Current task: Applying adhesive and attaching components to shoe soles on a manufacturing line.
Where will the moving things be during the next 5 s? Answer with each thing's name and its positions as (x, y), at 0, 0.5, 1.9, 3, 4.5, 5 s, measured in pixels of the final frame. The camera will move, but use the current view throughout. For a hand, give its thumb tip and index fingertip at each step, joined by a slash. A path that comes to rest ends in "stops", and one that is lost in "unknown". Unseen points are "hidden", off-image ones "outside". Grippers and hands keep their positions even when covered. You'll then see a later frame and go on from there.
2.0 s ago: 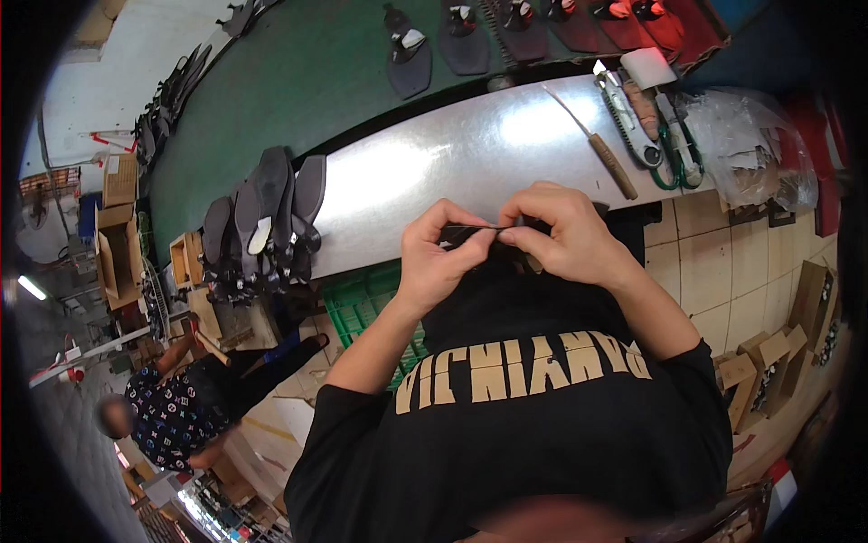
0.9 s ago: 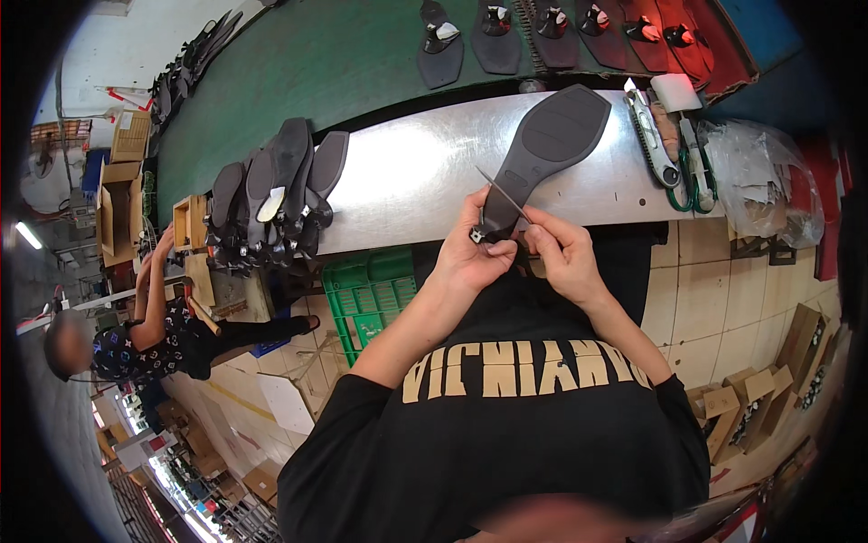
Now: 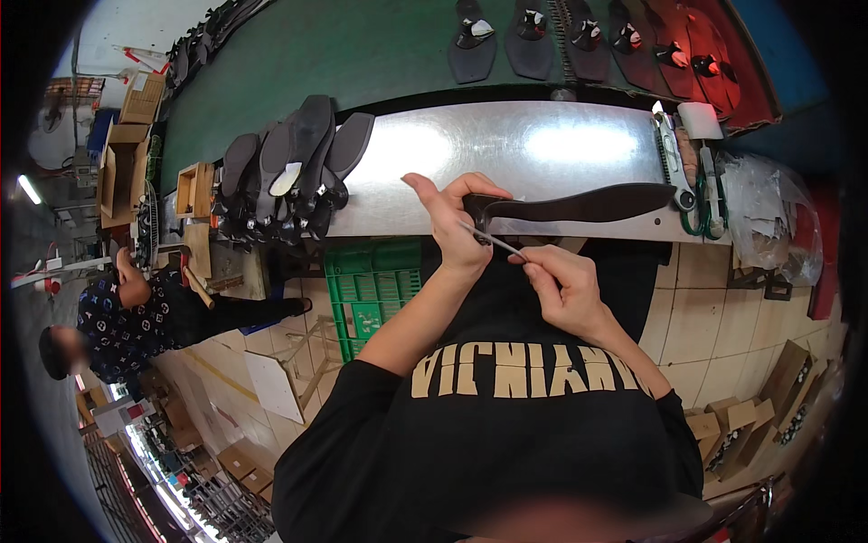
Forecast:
wooden-handled awl: (517, 252) (533, 226) (628, 161) (636, 169) stops
black shoe sole with heel: (570, 208) (497, 124) hidden hidden hidden hidden
black shoe sole with heel: (472, 43) (472, 43) (467, 37) (552, 226) (561, 242) (559, 246)
left hand: (404, 180)/(497, 198) (476, 165)/(504, 190) (478, 44)/(457, 29) (502, 215)/(509, 182) (514, 238)/(530, 201) (510, 231)/(527, 197)
right hand: (531, 267)/(521, 259) (538, 240)/(542, 236) (634, 186)/(637, 150) (566, 265)/(575, 208) (556, 260)/(554, 230) (542, 267)/(547, 243)

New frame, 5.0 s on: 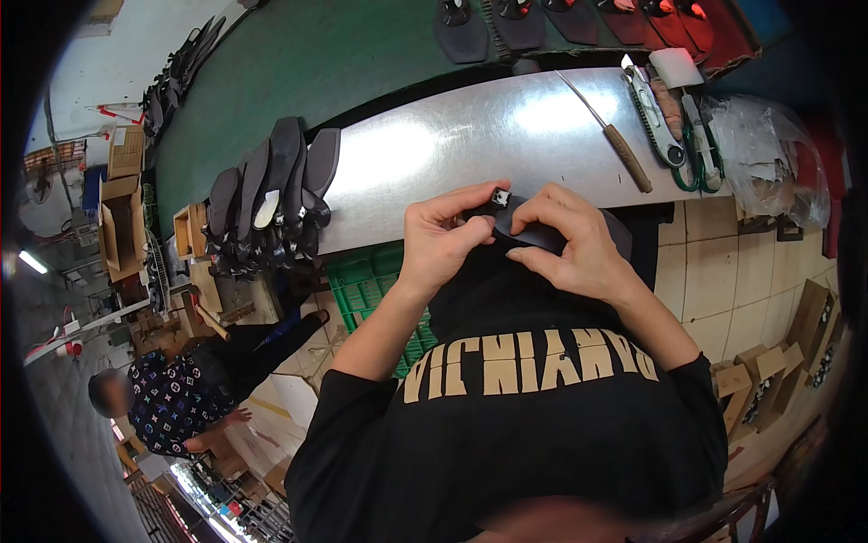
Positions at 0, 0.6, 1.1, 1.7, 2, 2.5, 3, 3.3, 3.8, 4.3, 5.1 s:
wooden-handled awl: (609, 132) (609, 132) (609, 132) (609, 132) (609, 132) (629, 158) (511, 234) (512, 230) (542, 184) (529, 183) (530, 175)
black shoe sole with heel: (540, 228) (528, 227) (535, 237) (534, 250) (515, 220) (494, 148) (501, 126) (509, 124) (515, 121) (525, 123) (524, 139)
left hand: (486, 222)/(496, 185) (471, 202)/(490, 177) (487, 212)/(509, 209) (499, 235)/(510, 231) (451, 209)/(463, 196) (439, 188)/(461, 182) (457, 171)/(474, 178) (460, 173)/(476, 180) (466, 170)/(491, 174) (476, 169)/(498, 177) (479, 176)/(499, 181)
right hand: (523, 254)/(523, 229) (516, 254)/(517, 230) (526, 234)/(538, 228) (528, 246)/(533, 237) (559, 191)/(560, 172) (616, 166)/(612, 144) (519, 245)/(507, 194) (519, 240)/(506, 196) (519, 200)/(519, 192) stops

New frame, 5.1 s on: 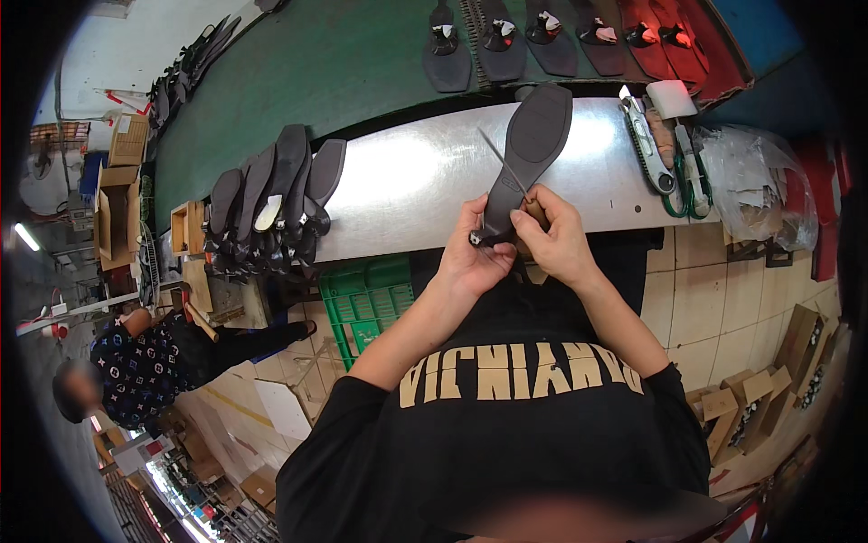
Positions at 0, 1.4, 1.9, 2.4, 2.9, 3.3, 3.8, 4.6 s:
wooden-handled awl: (528, 197) (501, 245) (510, 237) (493, 252) (512, 240) (542, 210) (605, 160) (615, 155)
black shoe sole with heel: (523, 163) (534, 190) (391, 136) (428, 155) (407, 143) (216, 213) hidden hidden
black shoe sole with heel: (445, 52) (445, 52) (445, 52) (445, 52) (445, 52) (445, 52) (445, 52) (512, 173)
left hand: (478, 196)/(498, 202) (369, 211)/(465, 206) (402, 174)/(452, 194) (399, 180)/(462, 204) (381, 160)/(410, 178) (210, 196)/(181, 193) (428, 55)/(403, 39) (488, 151)/(471, 135)
right hand: (518, 214)/(521, 216) (513, 254)/(501, 232) (516, 247)/(510, 236) (503, 259)/(499, 249) (522, 248)/(517, 241) (552, 217)/(544, 217) (612, 176)/(609, 152) (562, 205)/(563, 150)

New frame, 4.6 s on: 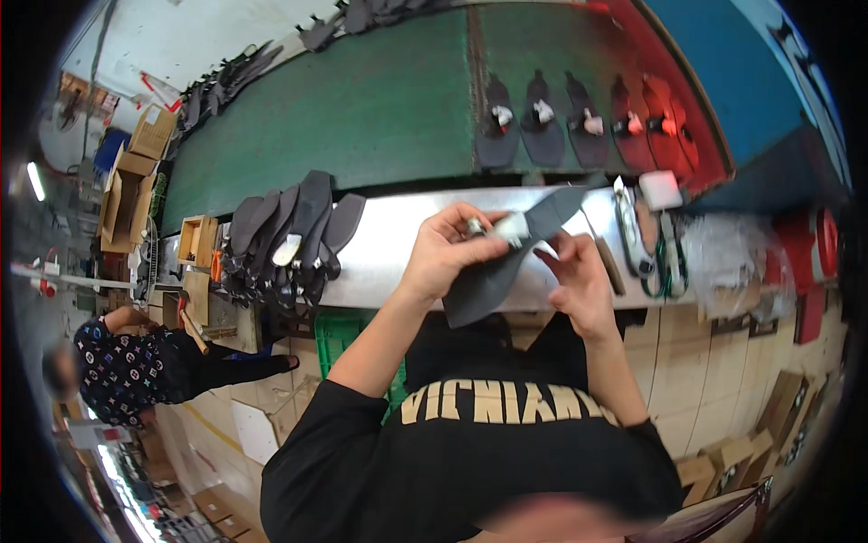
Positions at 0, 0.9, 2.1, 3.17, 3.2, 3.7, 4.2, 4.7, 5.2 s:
wooden-handled awl: (599, 242) (599, 242) (599, 242) (599, 242) (599, 242) (599, 242) (599, 242) (599, 242) (584, 266)
black shoe sole with heel: (509, 255) (514, 305) (516, 318) (514, 321) (514, 321) (510, 318) (508, 321) (505, 296) (490, 238)
left hand: (491, 237)/(478, 220) (470, 297)/(476, 268) (470, 318)/(485, 290) (477, 307)/(492, 279) (477, 306)/(492, 278) (471, 292)/(489, 275) (484, 311)/(490, 305) (454, 284)/(456, 277) (443, 262)/(458, 263)
right hand: (546, 289)/(553, 241) (520, 331)/(528, 288) (520, 332)/(518, 297) (502, 337)/(506, 320) (502, 336)/(506, 319) (505, 327)/(512, 313) (507, 324)/(514, 310) (553, 277)/(559, 256) (575, 274)/(572, 253)

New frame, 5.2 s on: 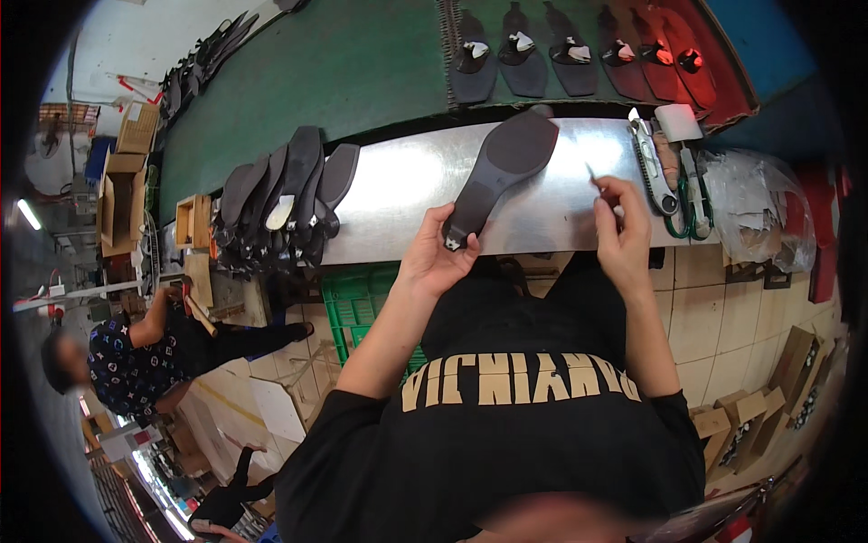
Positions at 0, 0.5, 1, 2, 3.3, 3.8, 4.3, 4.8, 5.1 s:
wooden-handled awl: (605, 200) (519, 250) (511, 266) (521, 249) (556, 230) (564, 221) (601, 167) (616, 165) (620, 178)
black shoe sole with heel: (498, 174) (536, 174) (549, 211) (453, 156) (263, 160) (228, 205) hidden hidden hidden
black shoe sole with heel: (473, 61) (473, 61) (473, 61) (473, 61) (473, 61) (473, 61) (473, 61) (453, 59) (517, 164)
left hand: (449, 203)/(466, 203) (478, 201)/(490, 213) (416, 198)/(479, 219) (445, 190)/(481, 209) (249, 180)/(252, 178) (219, 209)/(224, 218) (428, 64)/(407, 52) (454, 65)/(444, 48) (511, 177)/(503, 165)
right hand: (596, 209)/(592, 186) (524, 255)/(515, 223) (514, 272)/(503, 238) (528, 256)/(529, 251) (561, 234)/(559, 240) (567, 224)/(564, 226) (609, 186)/(608, 162) (609, 193)/(606, 168) (566, 206)/(565, 188)

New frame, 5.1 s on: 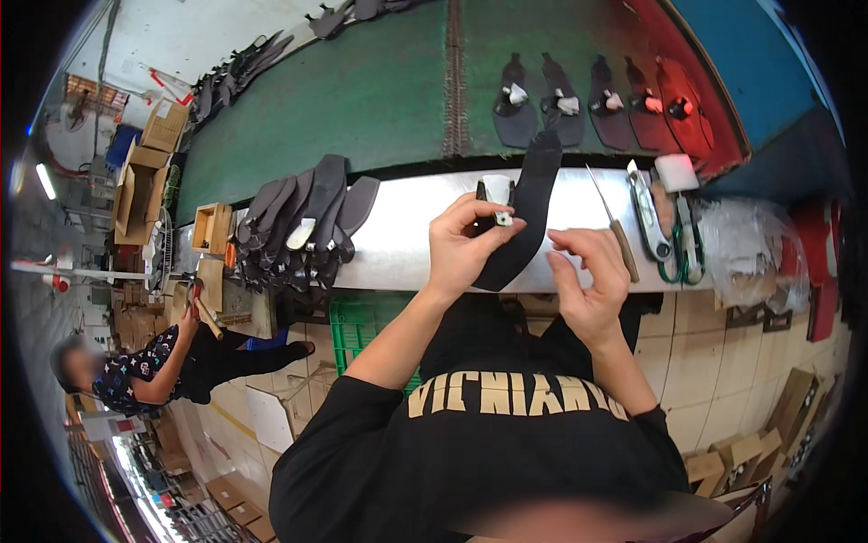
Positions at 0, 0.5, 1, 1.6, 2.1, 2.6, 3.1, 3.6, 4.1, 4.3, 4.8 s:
black shoe sole with heel: (522, 210) (531, 248) (580, 283) (535, 291) (529, 294) (529, 299) (539, 308) (542, 312) (543, 306) stops
left hand: (515, 223)/(508, 211) (513, 264)/(516, 240) (522, 286)/(527, 265) (488, 278)/(495, 249) (486, 291)/(495, 262) (491, 297)/(498, 267) (494, 302)/(506, 277) (488, 310)/(510, 290) (495, 294)/(513, 269) (492, 295)/(508, 266) (492, 292)/(506, 266)
right hand: (559, 251)/(558, 235) (620, 272)/(619, 269) (606, 278)/(571, 255) (543, 326)/(550, 270) (548, 322)/(545, 285) (546, 323)/(542, 286) (540, 325)/(540, 285) (535, 326)/(536, 293) (532, 315)/(534, 297) (531, 315)/(531, 303) (517, 323)/(524, 307)

